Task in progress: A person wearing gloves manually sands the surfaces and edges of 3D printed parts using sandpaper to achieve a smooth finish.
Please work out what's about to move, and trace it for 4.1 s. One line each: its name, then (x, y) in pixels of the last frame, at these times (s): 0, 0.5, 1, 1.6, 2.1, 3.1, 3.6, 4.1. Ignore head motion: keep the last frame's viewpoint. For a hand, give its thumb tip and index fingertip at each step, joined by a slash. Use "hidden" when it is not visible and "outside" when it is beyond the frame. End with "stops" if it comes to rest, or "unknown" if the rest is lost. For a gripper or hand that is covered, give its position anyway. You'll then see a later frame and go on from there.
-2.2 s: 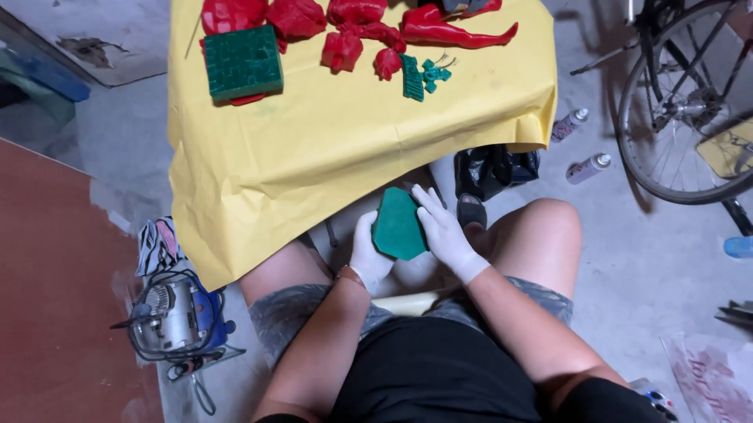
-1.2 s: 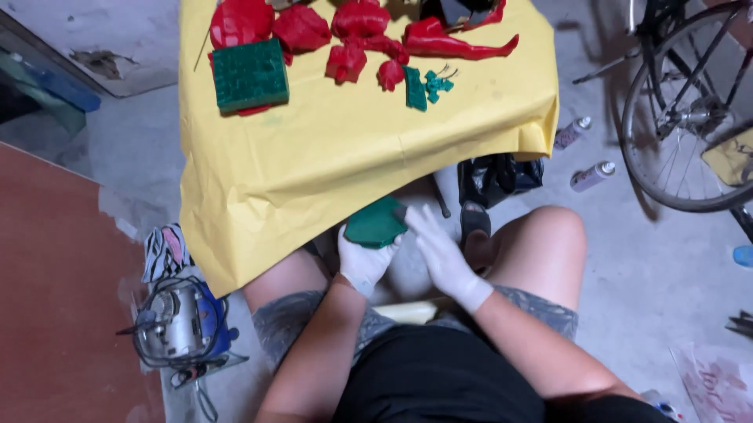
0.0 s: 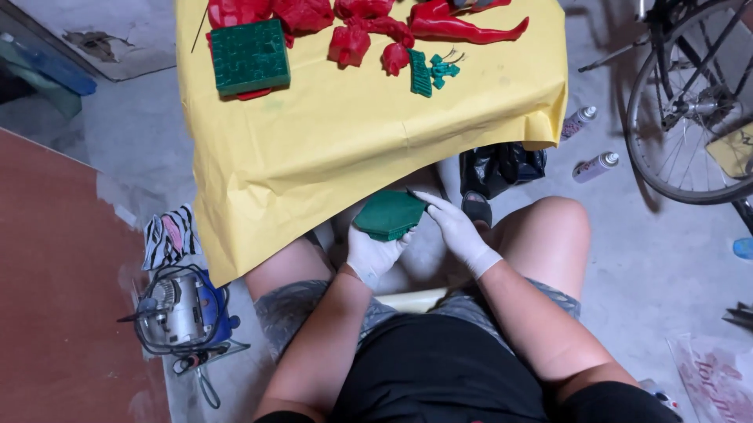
green octagonal stepped 3D printed base: (389, 215) (382, 211) (384, 215) (391, 211) (418, 209) (405, 219) (396, 213) (397, 219)
small dark gray sandpaper piece: (418, 199) (440, 196) (407, 215) (421, 209) (429, 214) (446, 223) (421, 209) (420, 224)
left hand: (373, 204)/(393, 206) (358, 203)/(379, 201) (368, 205)/(382, 201) (367, 198)/(382, 202) (393, 200)/(379, 217) (379, 205)/(396, 196) (386, 201)/(400, 198) (398, 211)/(396, 200)
right hand: (428, 205)/(415, 191) (454, 203)/(444, 185) (415, 223)/(404, 202) (424, 218)/(421, 203) (448, 205)/(443, 186) (436, 212)/(437, 206) (424, 229)/(415, 212) (424, 238)/(417, 202)

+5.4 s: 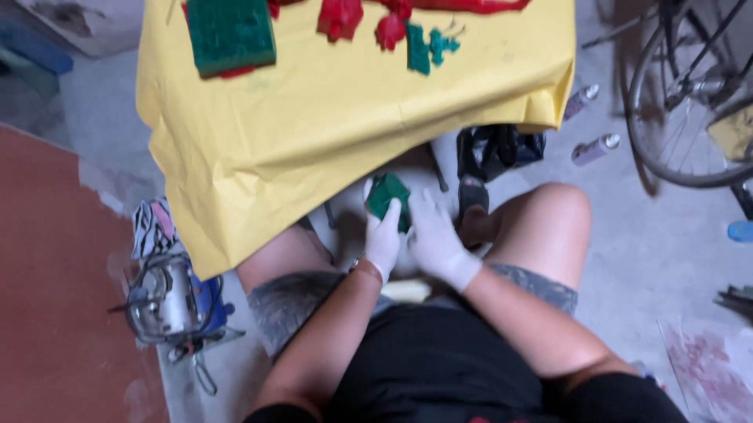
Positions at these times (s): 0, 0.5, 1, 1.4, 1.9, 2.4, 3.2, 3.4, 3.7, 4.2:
left hand: (394, 194)/(391, 185) (396, 199)/(382, 179) (400, 204)/(369, 181) (397, 203)/(377, 180) (396, 203)/(369, 181) (394, 199)/(380, 181) (389, 188)/(397, 190) (385, 186)/(392, 190) (388, 191)/(399, 191) (417, 217)/(389, 173)

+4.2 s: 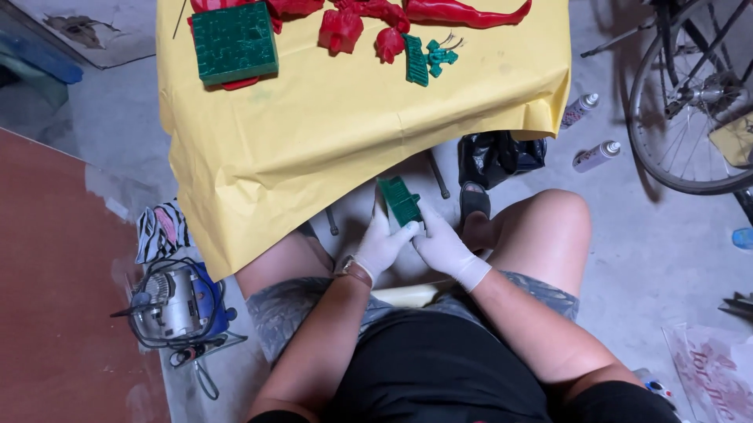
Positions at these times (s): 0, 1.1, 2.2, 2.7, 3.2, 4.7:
left hand: (419, 223)/(390, 180) (398, 203)/(403, 204) (406, 202)/(407, 203) (406, 201)/(407, 203) (398, 200)/(401, 195) (399, 200)/(409, 211)
right hand: (408, 233)/(405, 190) (392, 245)/(395, 196) (413, 234)/(411, 193) (412, 233)/(417, 190) (412, 236)/(412, 190) (394, 231)/(416, 188)

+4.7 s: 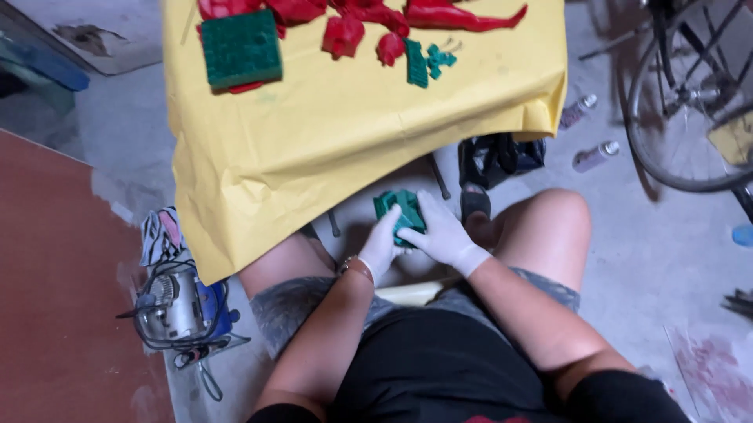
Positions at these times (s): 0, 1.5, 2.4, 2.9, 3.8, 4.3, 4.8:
right hand: (396, 232)/(417, 190) (398, 225)/(417, 190) (390, 238)/(404, 192) (396, 240)/(410, 195) (410, 245)/(433, 185) (443, 235)/(435, 208) (437, 221)/(440, 185)

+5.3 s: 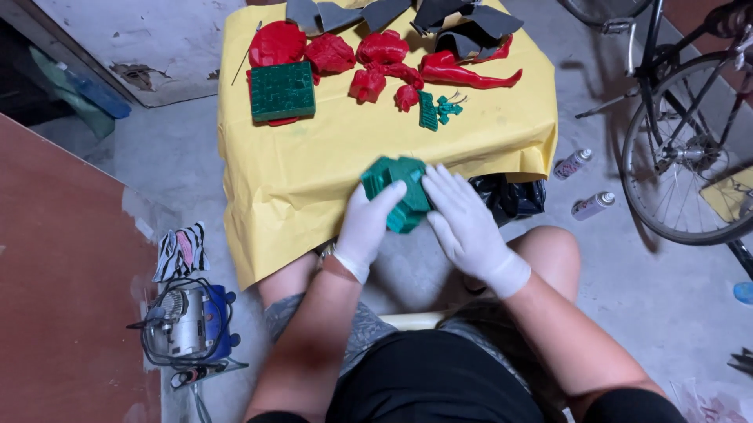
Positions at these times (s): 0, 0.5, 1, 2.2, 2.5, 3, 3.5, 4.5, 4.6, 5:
green octagonal stepped 3D printed base: (398, 193) (351, 125) (355, 134) (353, 131) (354, 129) (347, 130) (355, 105) (360, 115) (358, 115) (364, 119)
small dark gray sandpaper piece: (427, 192) (385, 132) (382, 134) (378, 136) (377, 137) (378, 140) (424, 104) (370, 142) (385, 127) (394, 112)
left hand: (415, 177)/(408, 166) (359, 110)/(351, 103) (350, 111)/(321, 113) (355, 107)/(320, 109) (350, 116)/(335, 106) (351, 123)/(336, 108) (341, 97)/(326, 88) (345, 96)/(333, 93) stops
right hand: (430, 215)/(422, 179) (386, 152)/(379, 115) (392, 155)/(376, 128) (384, 153)/(372, 127) (384, 161)/(372, 130) (384, 154)/(370, 124) (426, 108)/(415, 77) (394, 158)/(366, 139) (395, 135)/(379, 122) (405, 128)/(386, 104)

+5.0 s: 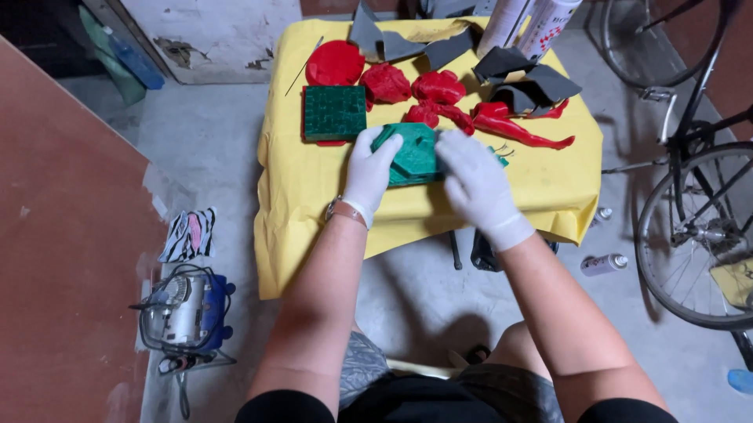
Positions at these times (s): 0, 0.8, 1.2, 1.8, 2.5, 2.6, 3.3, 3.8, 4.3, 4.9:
green octagonal stepped 3D printed base: (411, 154) (405, 153) (412, 159) (410, 158) (410, 151) (419, 160) (421, 156) (421, 160) (421, 156) (423, 167)
small dark gray sandpaper piece: (442, 154) (434, 157) (443, 146) (442, 144) (448, 141) (457, 138) (459, 141) (459, 165) (472, 156) (448, 172)
left hand: (401, 133)/(387, 125) (405, 134)/(387, 124) (408, 144)/(390, 129) (405, 142)/(388, 127) (408, 136)/(392, 120) (416, 143)/(400, 127) (416, 140)/(401, 123) (410, 143)/(390, 132) (415, 135)/(386, 129) (434, 153)/(408, 133)
right hand: (450, 171)/(437, 145) (439, 205)/(430, 148) (447, 191)/(438, 132) (446, 192)/(438, 132) (458, 209)/(440, 145) (463, 196)/(450, 135) (467, 209)/(451, 143) (471, 177)/(461, 155) (475, 166)/(471, 146) (445, 178)/(447, 150)

